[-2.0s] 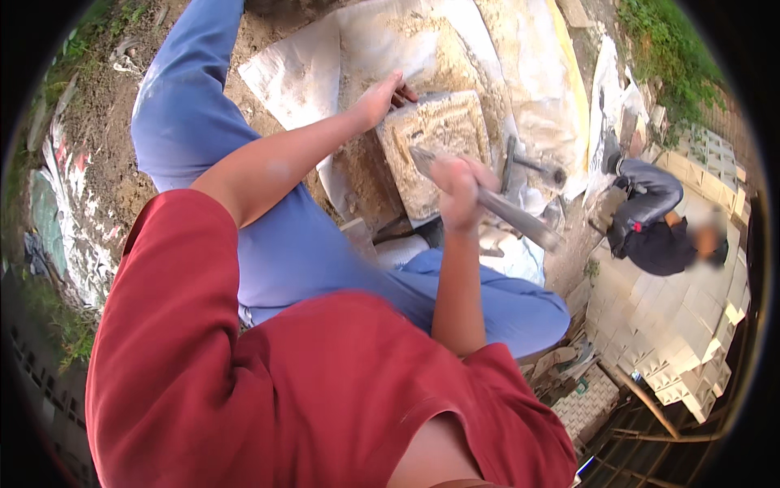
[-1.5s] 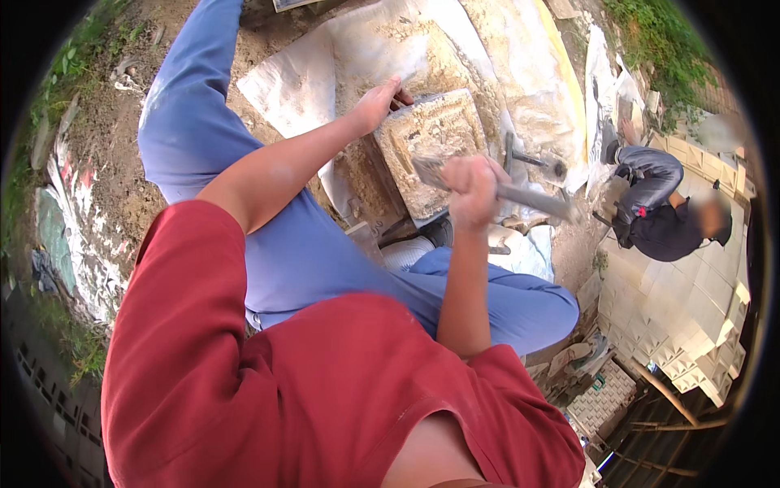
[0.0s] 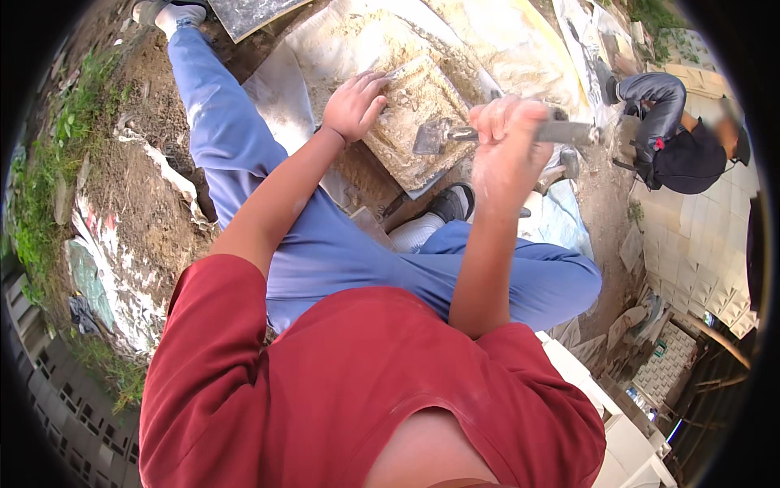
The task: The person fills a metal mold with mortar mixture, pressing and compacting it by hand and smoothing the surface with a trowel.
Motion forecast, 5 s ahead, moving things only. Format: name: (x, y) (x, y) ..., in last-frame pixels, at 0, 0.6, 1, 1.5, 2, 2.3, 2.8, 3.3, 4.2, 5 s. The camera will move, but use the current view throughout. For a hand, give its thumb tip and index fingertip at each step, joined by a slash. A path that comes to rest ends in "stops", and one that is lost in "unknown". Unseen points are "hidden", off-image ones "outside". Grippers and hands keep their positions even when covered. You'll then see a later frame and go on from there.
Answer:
flat-bladed metal tamper: (500, 132) (479, 139) (467, 139) (469, 140) (482, 154) (538, 162) (532, 160) (490, 164) (501, 165) hidden
block-headed metal tamper with pipe handle: (500, 114) (500, 114) (500, 114) (500, 114) (500, 114) (500, 114) (500, 114) (500, 114) (538, 148) (458, 97)
left hand: (384, 98)/(388, 79) (382, 99)/(387, 81) (381, 98)/(388, 75) (380, 98)/(388, 73) (391, 105)/(393, 70) (427, 133)/(444, 106) (439, 103)/(450, 75) (432, 101)/(440, 72) (415, 101)/(414, 70) (373, 71)/(370, 81)
right hand: (546, 100)/(511, 137) (506, 103)/(480, 130) (502, 101)/(475, 127) (499, 100)/(471, 129) (499, 117)/(475, 139) (592, 142)/(567, 162) (555, 135)/(537, 153) (489, 140)/(493, 152) (526, 127)/(520, 141) (450, 71)/(453, 96)

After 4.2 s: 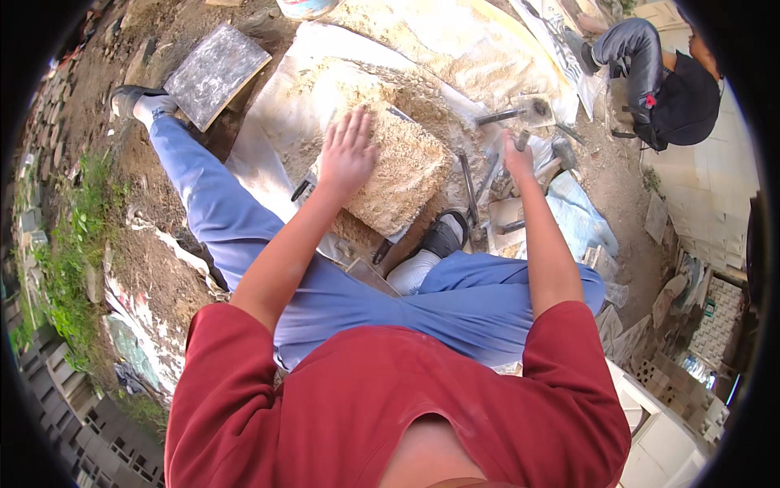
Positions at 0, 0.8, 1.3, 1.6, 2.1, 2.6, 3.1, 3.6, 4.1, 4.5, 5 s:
block-headed metal tamper with pipe handle: (518, 149) (377, 144) (363, 135) (352, 137) (392, 122) (402, 123) (408, 114) (401, 123) (409, 124) (399, 130) (400, 122)
left hand: (374, 144)/(364, 113) (325, 128)/(329, 136) (319, 134)/(334, 141) (323, 136)/(331, 140) (361, 140)/(336, 142) (360, 140)/(336, 143) (362, 140)/(337, 144) (359, 140)/(336, 142) (359, 137)/(335, 144) (358, 137)/(335, 140) (343, 134)/(333, 146)
right hand: (501, 130)/(501, 145) (379, 113)/(390, 137) (363, 116)/(364, 134) (353, 116)/(360, 138) (402, 92)/(407, 118) (409, 91)/(415, 114) (410, 87)/(418, 108) (401, 100)/(410, 122) (404, 102)/(408, 121) (398, 106)/(404, 128) (389, 99)/(387, 116)

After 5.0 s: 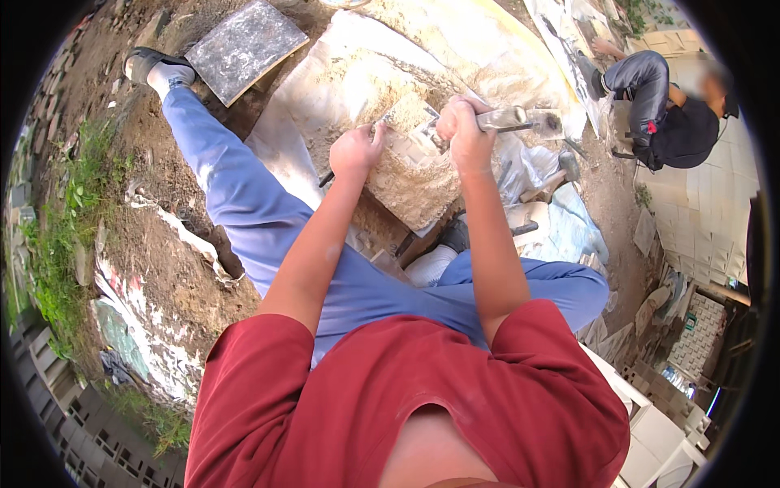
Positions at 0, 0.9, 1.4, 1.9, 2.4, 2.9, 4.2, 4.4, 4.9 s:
flat-bladed metal tamper: hidden (506, 190) (506, 190) (504, 209) (582, 236) (555, 287) (488, 264) (507, 257) (553, 238)
block-headed metal tamper with pipe handle: (469, 126) (522, 113) (489, 109) stops
left hand: (385, 126)/(369, 136) (428, 128)/(432, 98) (463, 162)/(461, 131) (431, 210)/(449, 184) (451, 175)/(461, 148) (377, 134)/(367, 104) (414, 155)/(413, 125) (419, 150)/(415, 121) (416, 149)/(412, 122)
right hand: (451, 101)/(448, 117) (519, 85)/(511, 96) (487, 113)/(498, 112) (479, 189)/(486, 185) (586, 167)/(581, 173) (588, 159)/(576, 171) (519, 195)/(501, 190) (505, 216)/(493, 212) (573, 162)/(554, 195)

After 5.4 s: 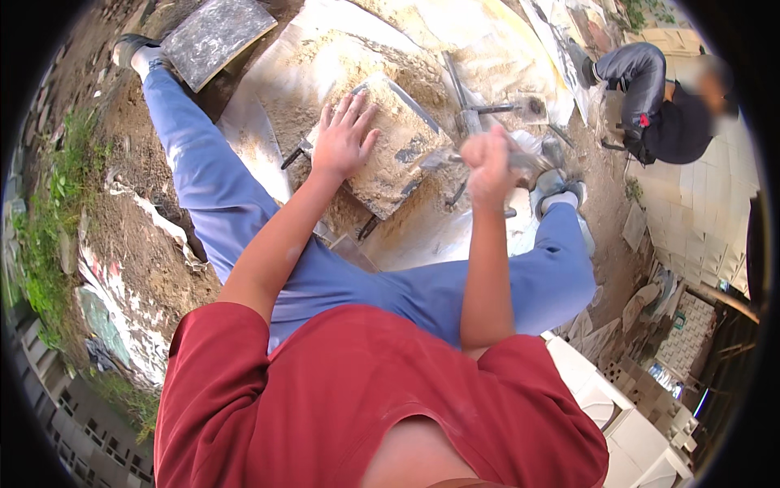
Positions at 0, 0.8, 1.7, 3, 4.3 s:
flat-bladed metal tamper: (479, 160) (483, 149) (458, 187) (445, 191) (527, 224)
left hand: (377, 130)/(376, 104) (375, 130)/(374, 103) (378, 128)/(376, 102) (377, 127)/(377, 102) (435, 166)/(433, 132)
right hand: (495, 128)/(489, 162) (488, 122)/(482, 152) (462, 151)/(455, 184) (454, 156)/(442, 187) (550, 196)/(532, 219)

